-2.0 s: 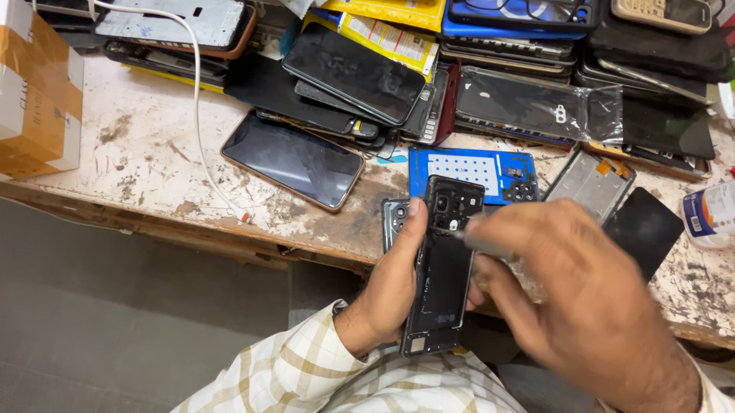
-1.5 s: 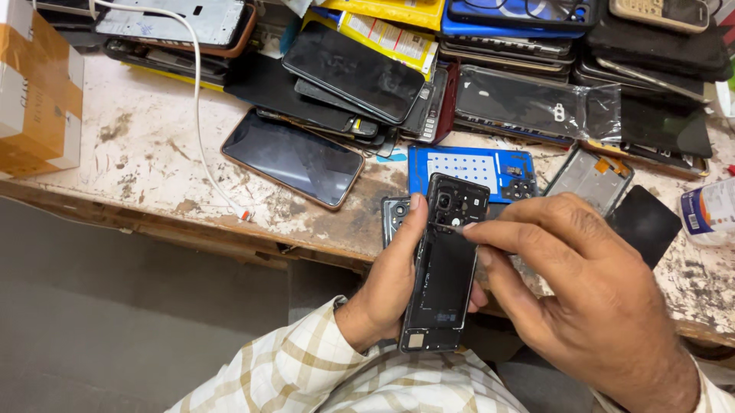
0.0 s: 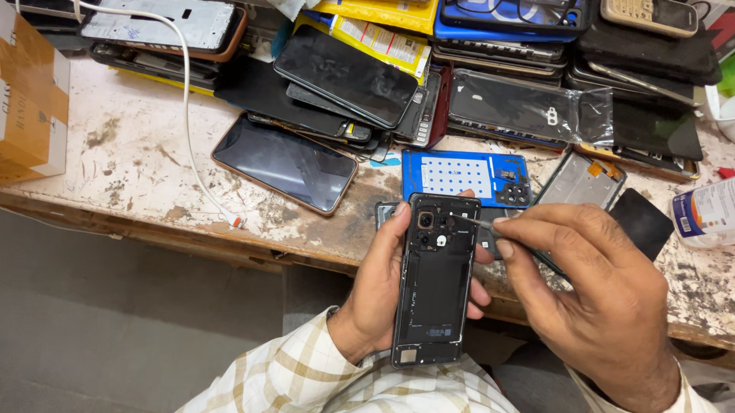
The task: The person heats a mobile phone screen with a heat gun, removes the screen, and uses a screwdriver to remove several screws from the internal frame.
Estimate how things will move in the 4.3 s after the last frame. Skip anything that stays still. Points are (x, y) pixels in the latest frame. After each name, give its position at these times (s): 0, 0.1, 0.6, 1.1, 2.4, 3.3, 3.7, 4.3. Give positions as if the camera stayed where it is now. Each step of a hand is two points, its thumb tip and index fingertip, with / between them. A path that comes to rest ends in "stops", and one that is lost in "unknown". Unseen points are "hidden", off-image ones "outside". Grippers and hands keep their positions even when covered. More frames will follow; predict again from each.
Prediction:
silver precision screwdriver: (494, 228) (494, 228) (519, 227) (520, 225) (496, 223) (532, 228) (515, 223) (523, 224)
left hand: (399, 207)/(472, 206) (400, 208)/(469, 199) (408, 210)/(469, 196) (406, 206)/(471, 195) (401, 204)/(483, 226) (402, 205)/(483, 222) (404, 211)/(469, 196) (404, 214)/(467, 200)
right hand: (505, 247)/(511, 223) (504, 247)/(510, 223) (508, 249)/(523, 205) (506, 237)/(516, 184) (511, 248)/(510, 223) (542, 243)/(547, 227) (522, 241)/(530, 224) (534, 223)/(535, 193)

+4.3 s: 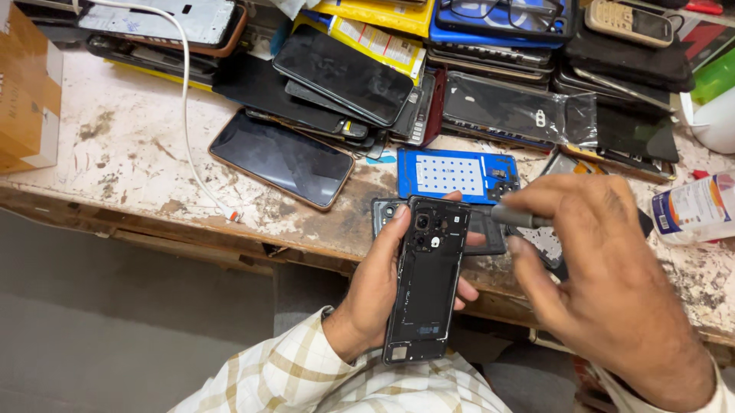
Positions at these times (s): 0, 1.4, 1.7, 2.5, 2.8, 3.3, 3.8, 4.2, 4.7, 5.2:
silver precision screwdriver: (514, 217) (523, 218) (513, 218) (517, 217) (527, 213) (515, 214) (515, 237) (509, 234) (518, 234) (526, 224)
left hand: (400, 209)/(460, 196) (398, 204)/(477, 227) (400, 206)/(474, 219) (400, 208)/(463, 203) (400, 208)/(463, 204) (393, 207)/(461, 214) (397, 204)/(473, 219) (398, 206)/(472, 218) (401, 204)/(472, 217) (396, 200)/(470, 213)
right hand: (524, 216)/(525, 187) (534, 239)/(535, 222) (526, 233)/(524, 216) (526, 221)/(532, 192) (531, 220)/(534, 195) (530, 232)/(525, 215) (532, 256)/(530, 237) (520, 249)/(522, 229) (517, 246)/(521, 210) (519, 242)/(531, 212)

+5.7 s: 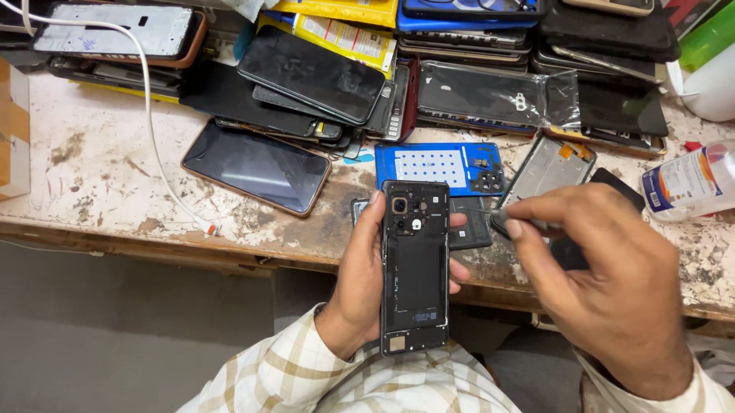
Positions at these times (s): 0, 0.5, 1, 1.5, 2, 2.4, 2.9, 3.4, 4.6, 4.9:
black smartphone with back cover removed: (415, 267) (428, 271) (428, 275) (428, 278) (427, 281) stops
silver precision screwdriver: (500, 218) (516, 220) (487, 221) (472, 213) (466, 212) (478, 208) (482, 209) (488, 214) (461, 217) (464, 210)
left hand: (374, 195)/(448, 201) (389, 195)/(470, 209) (387, 200)/(468, 215) (394, 205)/(448, 182) (398, 207)/(449, 184) (395, 207)/(451, 185) (398, 207)/(454, 186) (392, 205)/(459, 203) (398, 210)/(452, 190) (398, 212)/(451, 189)
right hand: (515, 228)/(520, 210) (525, 237)/(532, 221) (495, 230)/(498, 215) (484, 225)/(488, 204) (481, 233)/(484, 208) (482, 208)/(487, 176) (491, 211)/(495, 177) (512, 234)/(509, 213) (464, 227)/(470, 200) (475, 222)/(469, 181)

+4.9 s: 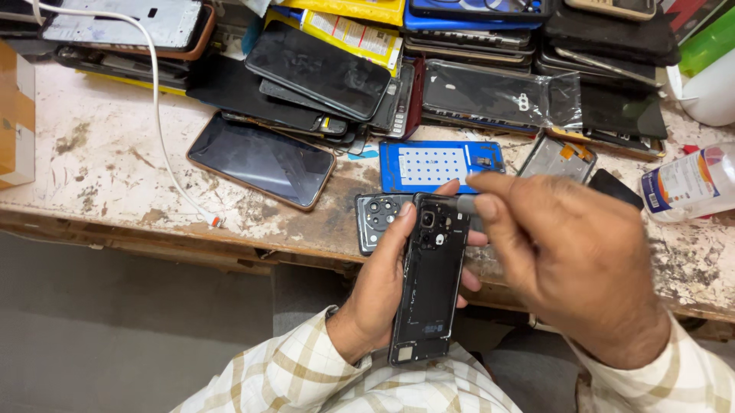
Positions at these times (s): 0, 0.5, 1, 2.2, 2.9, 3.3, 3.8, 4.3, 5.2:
black smartphone with back cover removed: (430, 279) (430, 276) (429, 275) (427, 266) (421, 248) (428, 256) (433, 263) (434, 265) (427, 263)
silver precision screwdriver: (469, 204) (481, 198) (477, 198) (508, 233) (583, 223) (486, 261) (488, 261) (491, 266) (547, 233)
left hand: (402, 206)/(454, 185) (401, 203)/(456, 183) (402, 201)/(457, 182) (386, 190)/(463, 201) (370, 174)/(451, 180) (381, 182)/(460, 199) (391, 188)/(456, 207) (395, 188)/(461, 209) (391, 191)/(459, 203)
right hand: (479, 216)/(474, 176) (478, 207)/(481, 167) (479, 206)/(488, 164) (523, 242)/(533, 226) (612, 207)/(601, 207) (450, 284)/(453, 220) (467, 243)/(460, 225) (472, 240)/(465, 225) (527, 244)/(507, 247)

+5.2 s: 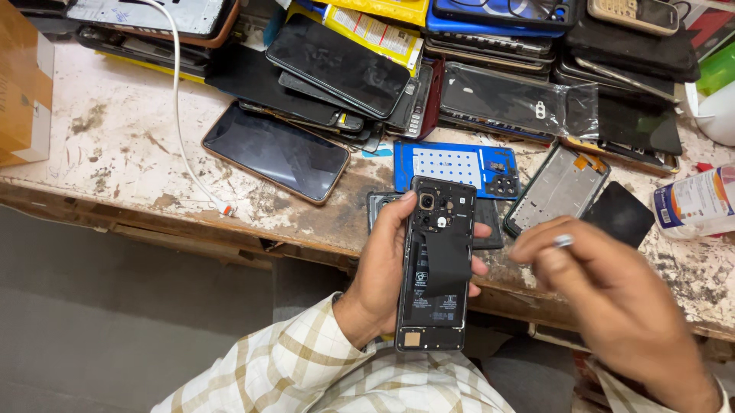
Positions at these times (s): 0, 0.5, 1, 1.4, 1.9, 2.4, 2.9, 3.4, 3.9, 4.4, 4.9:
silver precision screwdriver: (560, 242) (510, 247) (465, 254) (451, 263) (506, 244) (480, 259) (471, 250) (474, 241) (479, 241) (486, 241) (486, 244)
left hand: (404, 191)/(471, 208) (407, 192)/(475, 197) (409, 191)/(469, 195) (403, 191)/(465, 208) (405, 195)/(474, 213) (405, 197)/(467, 198) (407, 198)/(477, 229) (407, 196)/(474, 200) (408, 194)/(475, 192) (407, 191)/(473, 188) (412, 192)/(477, 201)
right hand: (540, 252)/(518, 254) (511, 255)/(532, 232) (465, 274)/(492, 258) (446, 277)/(473, 272) (514, 251)/(541, 241) (489, 270)/(517, 256) (473, 266)/(486, 240) (483, 248)/(484, 217) (487, 245)/(487, 211) (482, 260)/(493, 230) (477, 256)/(490, 229)

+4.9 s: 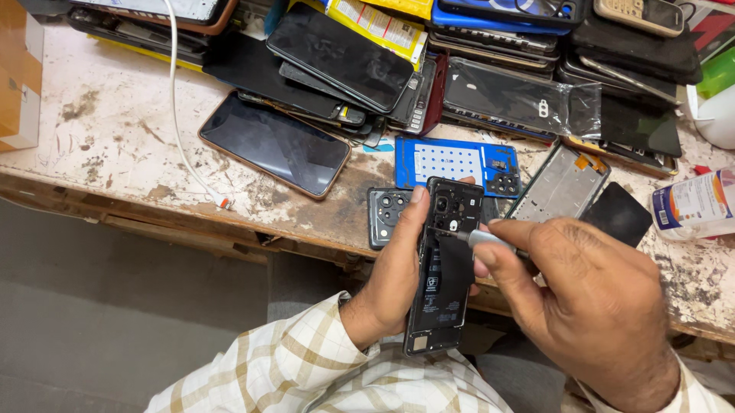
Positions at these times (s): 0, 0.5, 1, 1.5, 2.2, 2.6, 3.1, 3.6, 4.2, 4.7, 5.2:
black smartphone with back cover removed: (443, 266) (444, 266) (444, 262) (447, 260) (419, 254) (390, 239) (365, 218) (406, 171) (377, 206) (365, 222) (358, 215)
silver precision screwdriver: (488, 242) (496, 235) (488, 235) (489, 235) (618, 222) (704, 276) (643, 249) hidden hidden hidden (606, 192)
left hand: (413, 189)/(478, 199) (411, 192)/(476, 196) (411, 183)/(483, 215) (414, 182)/(483, 218) (366, 174)/(449, 184) (329, 159)/(422, 170) (308, 146)/(396, 165) (348, 127)/(371, 130) (323, 148)/(407, 153) (306, 146)/(400, 160) (301, 145)/(393, 154)
right hand: (479, 254)/(494, 227) (486, 251)/(497, 215) (487, 251)/(492, 212) (486, 258)/(497, 228) (603, 222)/(630, 215) (692, 265)/(715, 276) (614, 237)/(631, 243) outside unknown

